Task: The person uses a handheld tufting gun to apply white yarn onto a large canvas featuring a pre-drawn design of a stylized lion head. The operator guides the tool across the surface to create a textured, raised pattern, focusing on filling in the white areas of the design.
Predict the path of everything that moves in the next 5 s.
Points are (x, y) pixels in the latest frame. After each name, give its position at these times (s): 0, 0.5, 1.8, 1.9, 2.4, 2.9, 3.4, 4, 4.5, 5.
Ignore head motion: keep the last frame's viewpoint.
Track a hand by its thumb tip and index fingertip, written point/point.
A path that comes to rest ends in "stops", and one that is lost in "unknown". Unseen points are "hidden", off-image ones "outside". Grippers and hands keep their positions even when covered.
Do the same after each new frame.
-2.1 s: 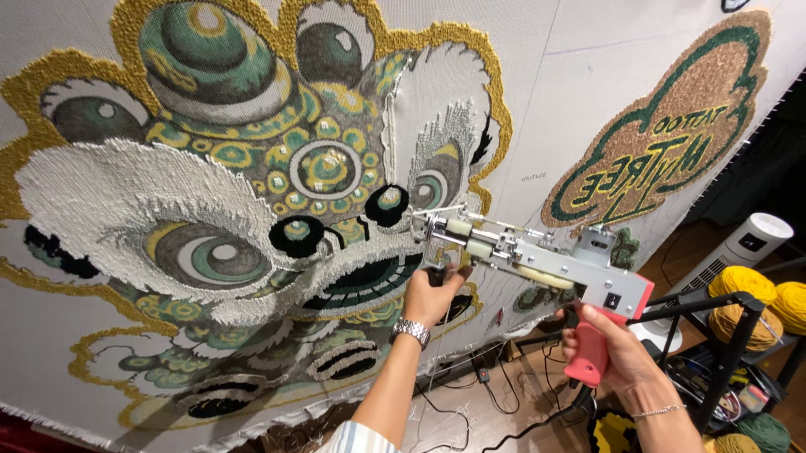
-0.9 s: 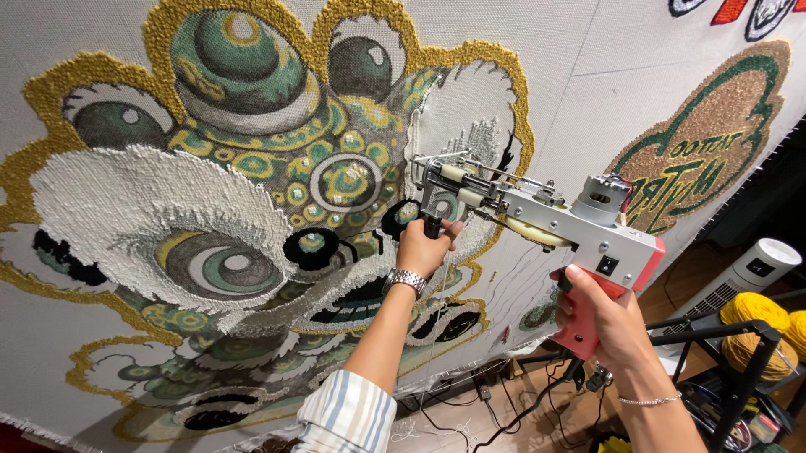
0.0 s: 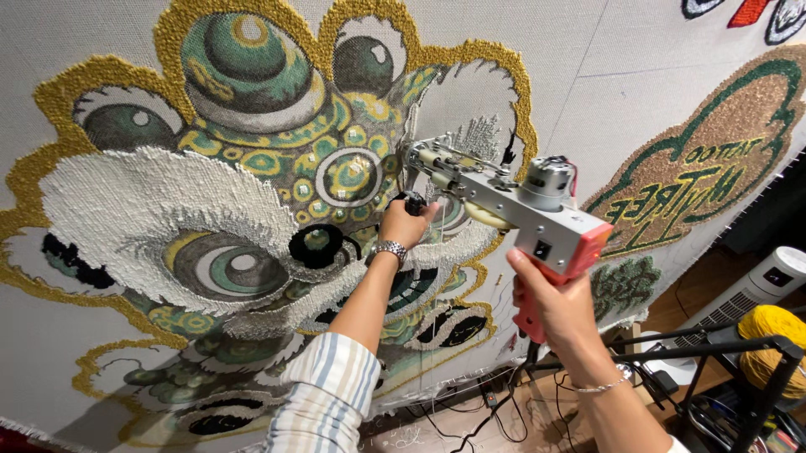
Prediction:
silver and pink tufting gun: (514, 211) (493, 209) (548, 221) (557, 225) (554, 232) (542, 225) (531, 216) (503, 204) (503, 200) (518, 209)
left hand: (438, 207)/(424, 216) (427, 197)/(412, 215) (464, 215)/(468, 219) (471, 221)/(471, 227) (467, 228)/(470, 231) (459, 230)/(460, 237) (452, 230)/(448, 238) (444, 202)/(434, 213) (440, 190)/(436, 194) (451, 203)/(443, 193)
right hand: (514, 258)/(521, 262) (486, 258)/(490, 265) (567, 278)/(548, 271) (577, 283)/(558, 274) (575, 289)/(552, 285) (560, 277)/(539, 277) (545, 265)/(529, 267) (503, 250)/(505, 256) (498, 245)/(501, 256) (518, 258)/(518, 260)

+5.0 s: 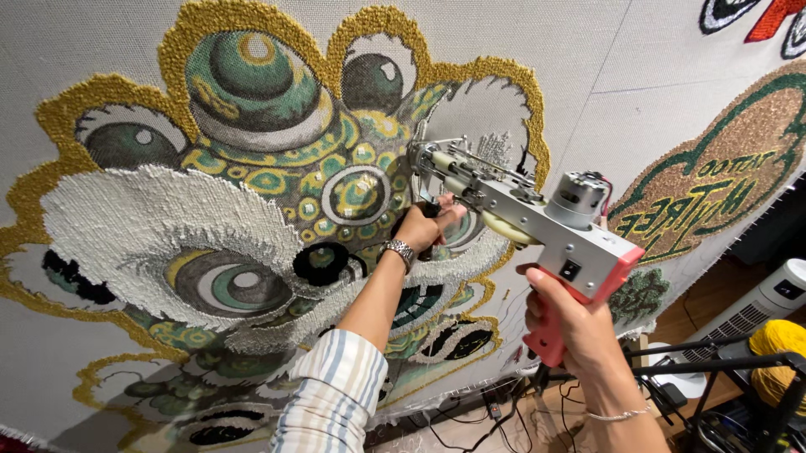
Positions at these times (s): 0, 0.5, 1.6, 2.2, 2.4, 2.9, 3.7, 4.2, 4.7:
silver and pink tufting gun: (531, 220) (588, 239) (552, 237) (505, 227) (505, 227) (506, 222) (508, 209) stops
left hand: (461, 211)/(452, 200) (486, 229)/(485, 233) (473, 237)/(466, 235) (441, 211)/(435, 221) (439, 207)/(432, 220) (440, 198)/(436, 215) (442, 187)/(436, 203) (445, 183)/(449, 191) (447, 180)/(442, 198)
right hand: (533, 275)/(532, 276) (612, 302)/(586, 292) (572, 293)/(552, 295) (498, 277)/(502, 287) (497, 277)/(500, 288) (497, 267)/(500, 278) (500, 259)/(502, 270) (501, 261)/(503, 276) (505, 259)/(509, 276)

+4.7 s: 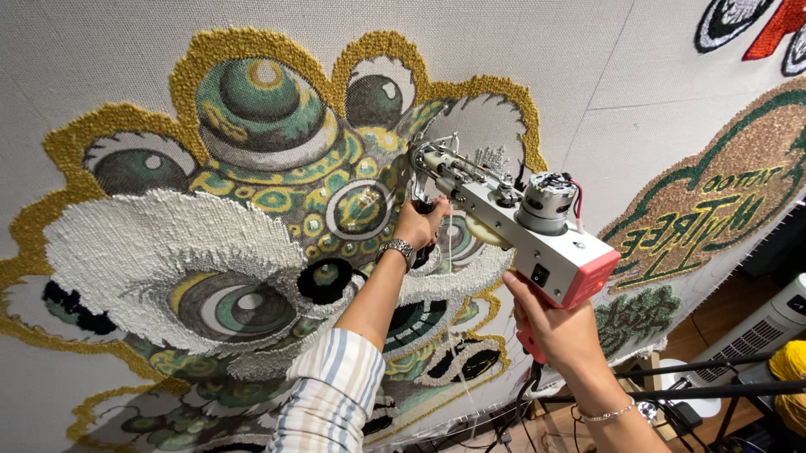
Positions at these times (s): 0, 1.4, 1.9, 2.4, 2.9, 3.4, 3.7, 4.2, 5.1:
silver and pink tufting gun: (514, 229) (585, 258) (564, 275) (555, 279) (530, 275) (552, 283) (562, 287) (558, 285) (520, 278)
left hand: (448, 201)/(443, 218) (491, 250)/(486, 257) (475, 278)/(475, 283) (466, 281)/(470, 288) (462, 266)/(457, 276) (469, 277)/(466, 284) (472, 283)/(469, 295) (467, 284)/(464, 292) (449, 268)/(450, 271)
right hand: (508, 279)/(512, 295) (611, 315)/(587, 302) (588, 329)/(563, 327) (577, 332)/(553, 330) (543, 323)/(538, 325) (571, 335)/(550, 333) (585, 340)/(573, 343) (578, 336)/(564, 335) (529, 326)/(528, 329)

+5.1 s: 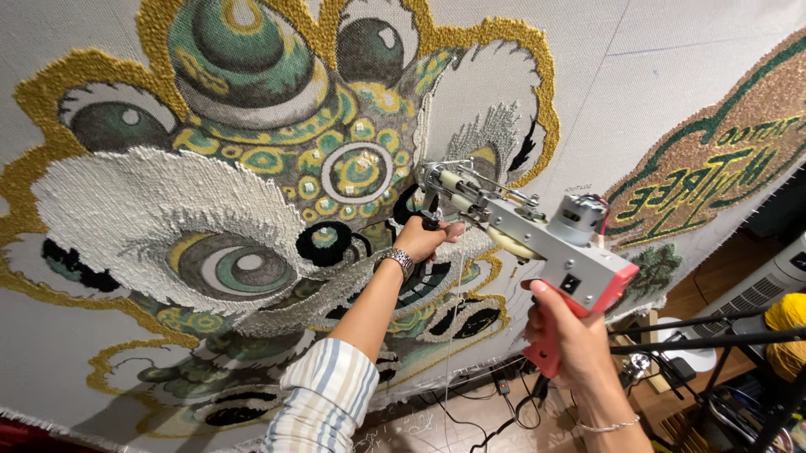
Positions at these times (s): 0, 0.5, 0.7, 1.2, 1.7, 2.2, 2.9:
silver and pink tufting gun: (529, 237) (490, 240) (490, 239) (494, 233) (497, 230) (501, 222) (501, 215)
left hand: (455, 229)/(456, 231) (416, 212)/(404, 225) (411, 206)/(398, 215) (413, 200)/(404, 215) (415, 196)/(406, 207) (416, 189)/(406, 199) (416, 182)/(408, 198)
right hand: (538, 285)/(535, 289) (478, 288)/(484, 291) (478, 285)/(479, 292) (480, 278)/(482, 284) (483, 274)/(484, 283) (487, 265)/(489, 281) (488, 260)/(487, 267)

